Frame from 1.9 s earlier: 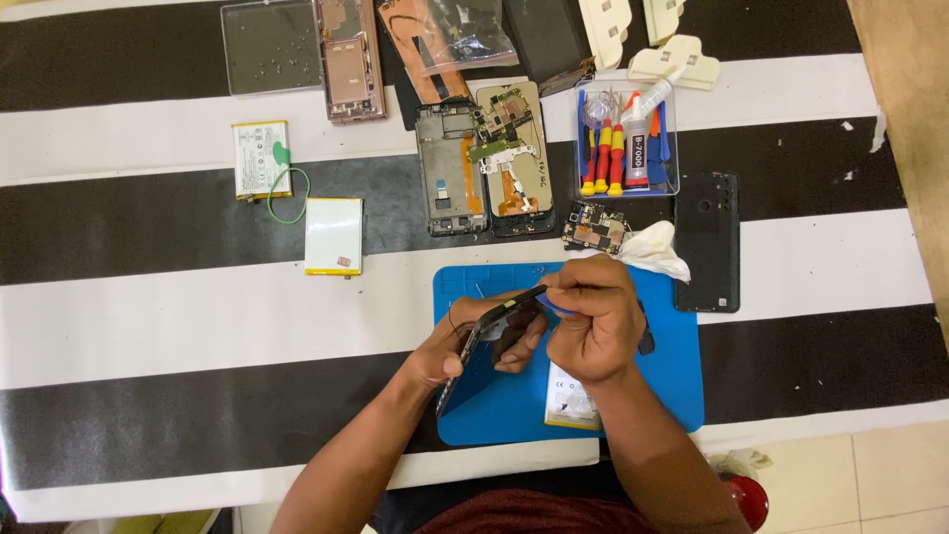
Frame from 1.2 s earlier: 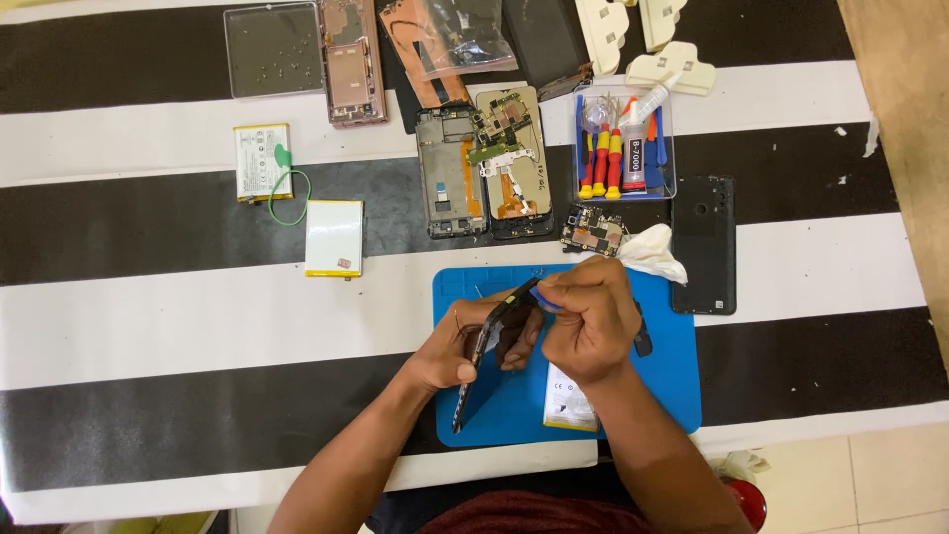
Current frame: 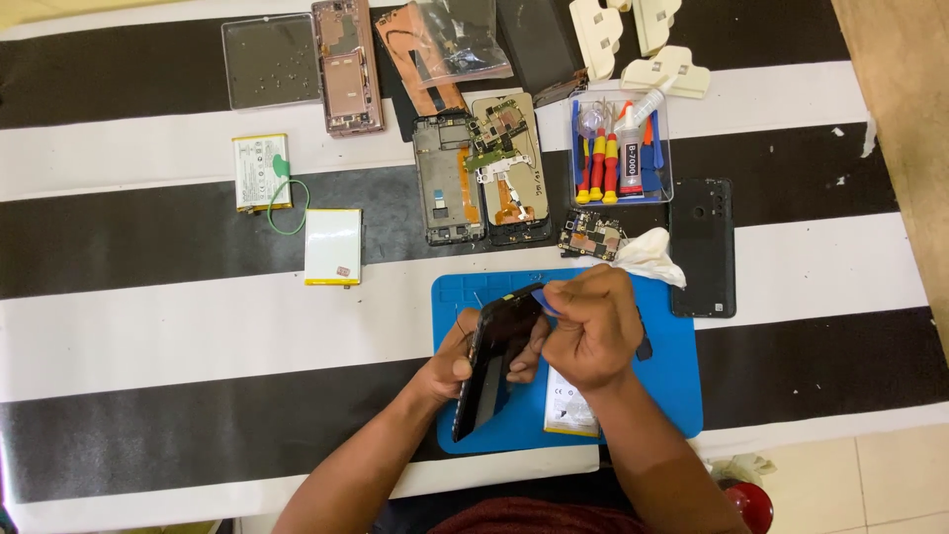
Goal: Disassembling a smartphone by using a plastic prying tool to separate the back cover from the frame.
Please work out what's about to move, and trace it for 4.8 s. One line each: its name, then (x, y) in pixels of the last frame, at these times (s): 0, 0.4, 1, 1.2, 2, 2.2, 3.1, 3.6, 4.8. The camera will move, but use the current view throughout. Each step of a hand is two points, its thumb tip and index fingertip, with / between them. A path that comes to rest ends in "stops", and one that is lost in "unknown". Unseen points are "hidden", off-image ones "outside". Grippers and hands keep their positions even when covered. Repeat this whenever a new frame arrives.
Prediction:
left hand: (475, 376)/(529, 336) (481, 386)/(546, 345) (479, 377)/(546, 337) (476, 373)/(544, 338) (472, 369)/(545, 321) (475, 370)/(543, 323) (477, 378)/(543, 342) (475, 358)/(538, 332) (483, 355)/(533, 349)

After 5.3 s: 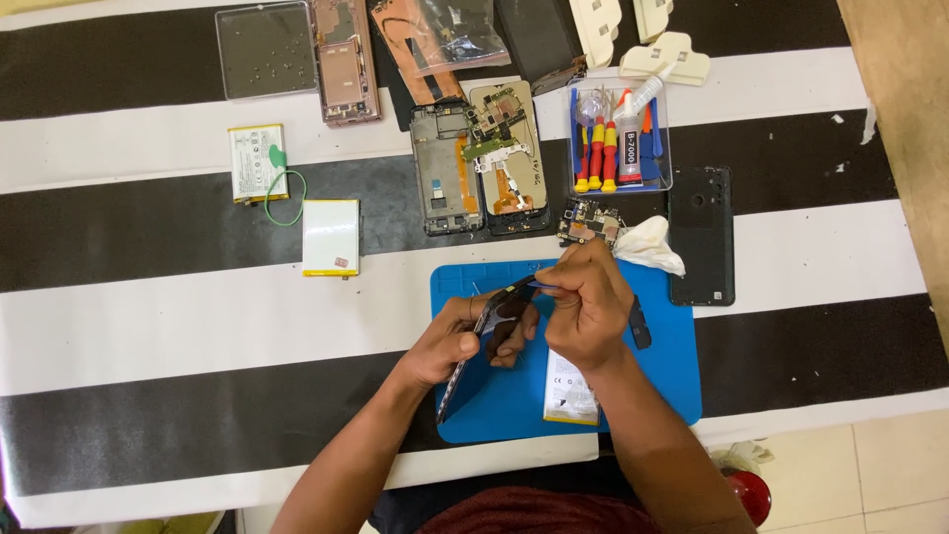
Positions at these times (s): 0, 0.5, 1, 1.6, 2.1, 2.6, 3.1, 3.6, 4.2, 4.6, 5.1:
blue plastic prying pick: (543, 285) (543, 285) (546, 284) (538, 286) (533, 285) (526, 280) (524, 279) (521, 280) (519, 289) stops
left hand: (487, 343)/(528, 346) (485, 340)/(523, 350) (467, 323)/(538, 314) (469, 313)/(533, 299) (461, 311)/(496, 306) (451, 270)/(513, 285) (468, 267)/(529, 278) (480, 277)/(536, 287) (474, 284)/(527, 287) (475, 287)/(521, 292) (490, 291)/(534, 297)
right hand: (559, 270)/(542, 283) (559, 269)/(542, 281) (566, 269)/(546, 277) (557, 275)/(541, 284) (553, 275)/(537, 283) (543, 268)/(528, 278) (539, 264)/(527, 278) (539, 266)/(522, 279) (536, 275)/(520, 287) (538, 278)/(520, 289) (529, 274)/(517, 292)

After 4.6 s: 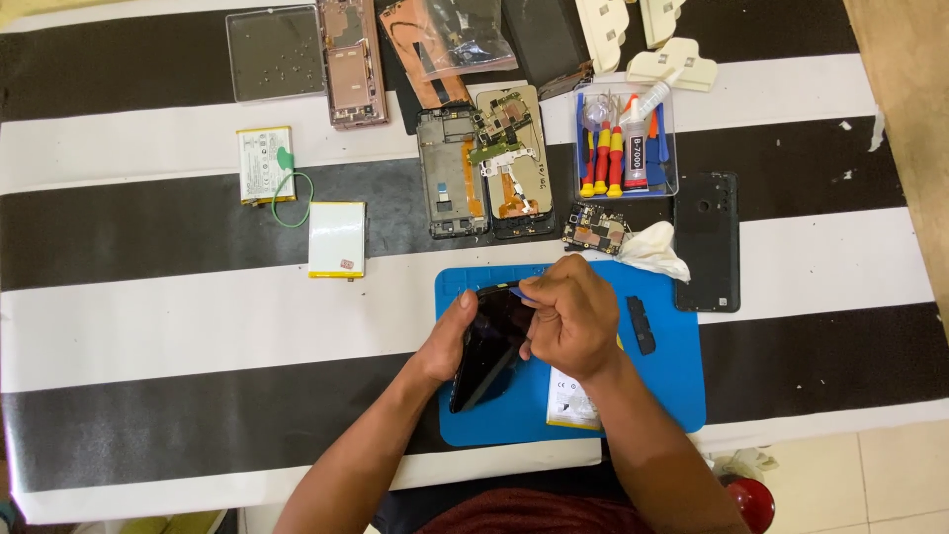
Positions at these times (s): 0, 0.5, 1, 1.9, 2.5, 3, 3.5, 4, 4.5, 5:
left hand: (478, 289)/(523, 295) (492, 293)/(536, 300) (491, 300)/(546, 307) (489, 308)/(546, 315) (494, 307)/(546, 334) (499, 299)/(529, 352) (499, 298)/(542, 347) (497, 300)/(537, 345) (513, 292)/(535, 345) (480, 295)/(545, 332)

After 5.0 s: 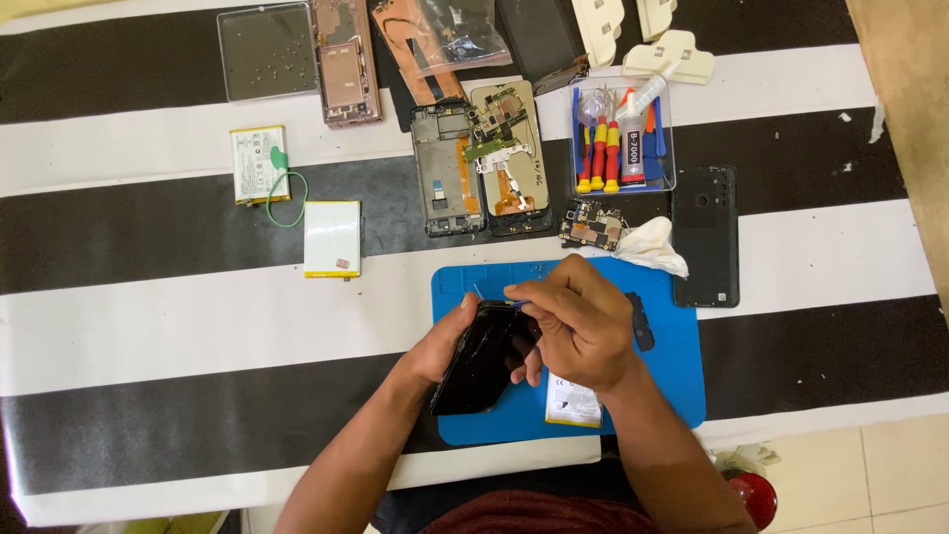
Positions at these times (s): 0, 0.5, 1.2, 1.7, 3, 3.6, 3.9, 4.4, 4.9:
blue plastic prying pick: (517, 303) (513, 281) (516, 308) (525, 297) (516, 289) (517, 285) (515, 287) (514, 286) (528, 270)
left hand: (477, 293)/(544, 329) (480, 277)/(547, 314) (480, 293)/(520, 322) (457, 276)/(546, 326) (464, 275)/(534, 297) (478, 272)/(527, 296) (468, 273)/(512, 294) (468, 271)/(537, 300) (464, 268)/(544, 304)
right hand: (534, 292)/(511, 294) (525, 275)/(501, 275) (532, 294)/(511, 299) (541, 289)/(525, 289) (543, 278)/(515, 285) (534, 276)/(515, 277) (537, 279)/(513, 276) (533, 280)/(515, 282) (535, 261)/(517, 254)

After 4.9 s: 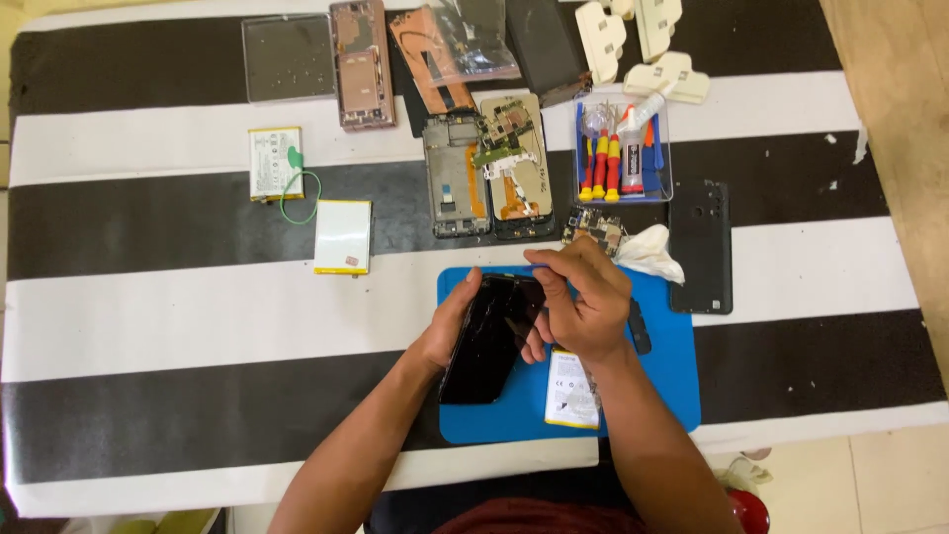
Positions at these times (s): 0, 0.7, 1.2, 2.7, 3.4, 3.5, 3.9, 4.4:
black smartphone with cracked screen: (489, 337) (481, 322) (481, 322) (492, 313) stops
blue plastic prying pick: (537, 267) (536, 259) (565, 263) (536, 265) (535, 260) (535, 260) (537, 254) (536, 251)
left hand: (472, 267)/(548, 304) (444, 242)/(536, 286) (439, 259)/(538, 290) (487, 271)/(499, 233) (496, 272)/(507, 241) stops
right hand: (544, 259)/(527, 251) (543, 250)/(528, 237) (571, 255)/(554, 243) (537, 262)/(535, 257) (538, 260)/(538, 259) (540, 255)/(535, 255) (542, 248)/(532, 241) (540, 245)/(520, 234)

